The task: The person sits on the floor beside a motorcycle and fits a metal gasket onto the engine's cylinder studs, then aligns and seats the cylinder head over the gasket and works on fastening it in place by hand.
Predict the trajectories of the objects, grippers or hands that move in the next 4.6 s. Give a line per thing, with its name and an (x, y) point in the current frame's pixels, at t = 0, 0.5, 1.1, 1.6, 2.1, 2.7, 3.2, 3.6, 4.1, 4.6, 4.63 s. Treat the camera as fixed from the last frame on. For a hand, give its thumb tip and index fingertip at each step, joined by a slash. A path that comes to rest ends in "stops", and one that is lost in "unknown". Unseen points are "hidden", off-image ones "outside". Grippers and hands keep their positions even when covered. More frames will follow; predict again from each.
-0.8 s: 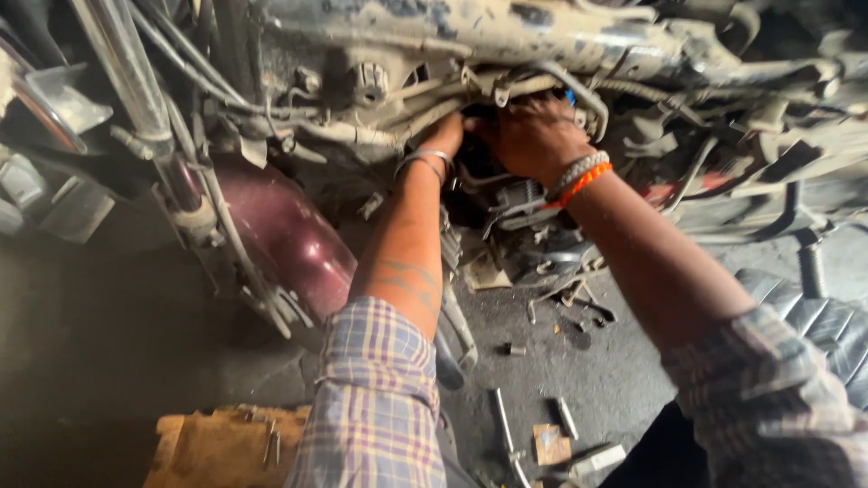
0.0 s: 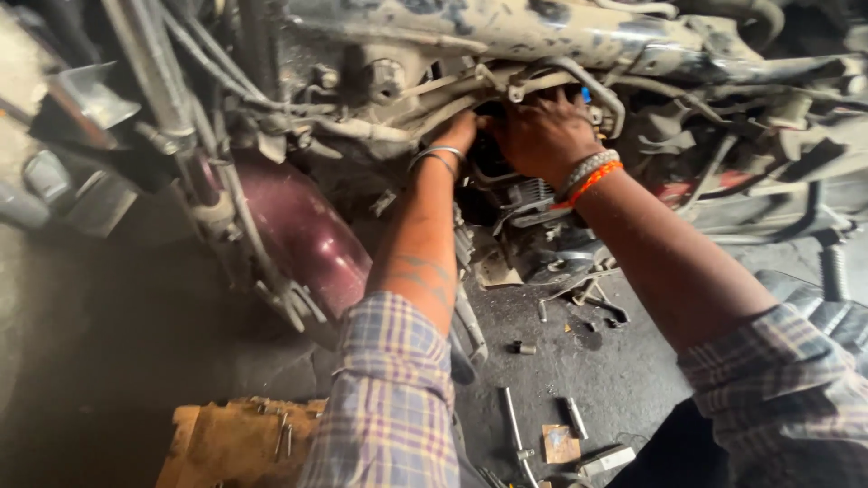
finned metal cylinder head: (513, 163) (510, 151) (496, 145) (510, 151) (541, 150) (510, 136) stops
left hand: (472, 115)/(480, 128) (472, 116)/(471, 128) (521, 145)/(509, 121) (530, 149)/(542, 136) (568, 148)/(566, 161) (418, 400)/(428, 394) (491, 260)/(459, 218) (480, 232)/(469, 223) (469, 235)/(473, 241) stops
right hand: (478, 123)/(494, 105) (546, 259)/(543, 241) (549, 186)/(535, 180) (552, 192)/(541, 186) (520, 241)/(517, 238) (517, 291)/(511, 289) (502, 276)/(496, 267) (482, 232)/(483, 218) (483, 227)/(481, 218) (501, 215)/(492, 200) (502, 215)/(492, 200)

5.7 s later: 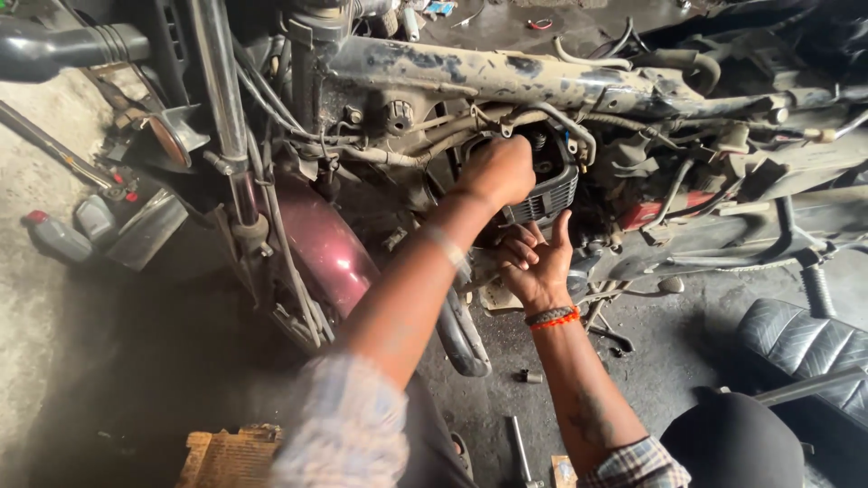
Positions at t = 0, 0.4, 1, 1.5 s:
finned metal cylinder head: (532, 176) (528, 182) (528, 188) (525, 194)
left hand: (518, 170)/(522, 171) (513, 183)/(515, 184) (537, 188)/(534, 187) (525, 196)/(532, 191)
right hand: (573, 209)/(538, 234) (580, 210)/(535, 232) (578, 218)/(546, 250) (558, 277)/(514, 273)

